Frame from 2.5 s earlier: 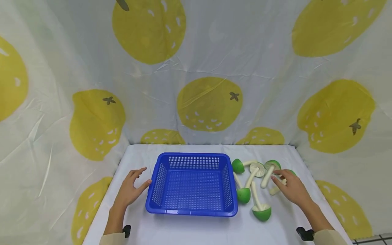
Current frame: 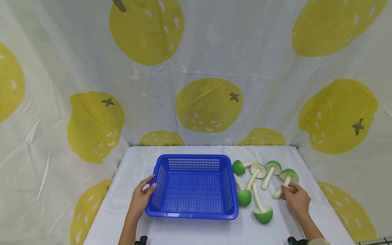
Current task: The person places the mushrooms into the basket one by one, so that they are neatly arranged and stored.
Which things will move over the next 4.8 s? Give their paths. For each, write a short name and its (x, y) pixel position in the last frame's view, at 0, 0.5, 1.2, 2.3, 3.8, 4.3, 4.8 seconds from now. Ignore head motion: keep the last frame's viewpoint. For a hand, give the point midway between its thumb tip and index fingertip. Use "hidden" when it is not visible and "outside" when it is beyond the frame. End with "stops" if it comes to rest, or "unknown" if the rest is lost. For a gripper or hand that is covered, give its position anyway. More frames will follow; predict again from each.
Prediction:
green-capped mushroom with white stem: (287, 181) (288, 176) (278, 167) (254, 161) (225, 163) (212, 166) (204, 168)
right hand: (292, 187) (292, 182) (281, 173) (258, 166) (228, 168) (216, 171) (207, 174)

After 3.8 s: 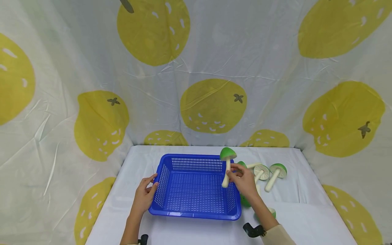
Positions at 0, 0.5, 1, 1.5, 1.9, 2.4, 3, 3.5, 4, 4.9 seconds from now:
green-capped mushroom with white stem: (228, 164) (215, 167) (207, 169) (198, 172) (192, 172) (184, 171) (182, 177) (179, 182) (180, 182) (173, 183)
right hand: (231, 169) (219, 172) (210, 174) (201, 177) (195, 177) (187, 176) (185, 182) (182, 187) (183, 189) (187, 184)

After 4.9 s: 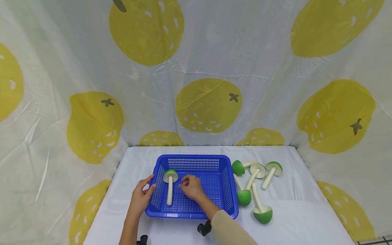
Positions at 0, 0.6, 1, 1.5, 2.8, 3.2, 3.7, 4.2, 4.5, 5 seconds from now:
right hand: (184, 185) (199, 179) (204, 176) (215, 171) (254, 165) (265, 169) (274, 174) (280, 178) (278, 180) (274, 180)

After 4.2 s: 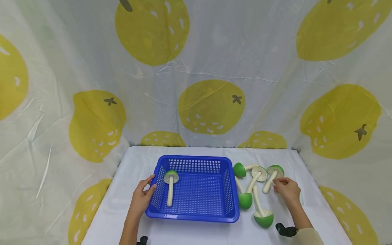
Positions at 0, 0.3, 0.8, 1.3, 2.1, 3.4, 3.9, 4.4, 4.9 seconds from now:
green-capped mushroom with white stem: (273, 176) (273, 176) (273, 176) (273, 176) (275, 177) (264, 166) (255, 163) (248, 161) (239, 161)
right hand: (281, 182) (280, 184) (275, 183) (277, 184) (278, 184) (268, 172) (258, 170) (252, 169) (242, 169)

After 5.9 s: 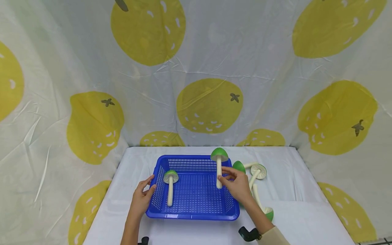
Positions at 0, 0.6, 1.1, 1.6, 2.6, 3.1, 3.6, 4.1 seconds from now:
green-capped mushroom with white stem: (219, 165) (210, 168) (200, 171) (192, 174) (189, 178) (190, 180) (190, 181) (189, 184)
right hand: (223, 173) (214, 177) (204, 179) (197, 182) (194, 186) (194, 188) (195, 189) (194, 192)

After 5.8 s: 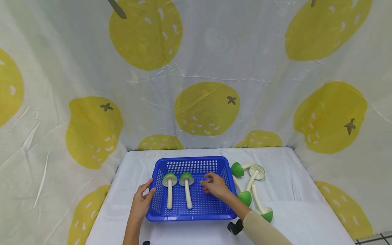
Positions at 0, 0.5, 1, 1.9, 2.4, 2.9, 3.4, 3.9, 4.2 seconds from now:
right hand: (206, 181) (210, 180) (214, 178) (231, 169) (241, 167) (251, 170) (255, 172) (257, 176) (257, 178)

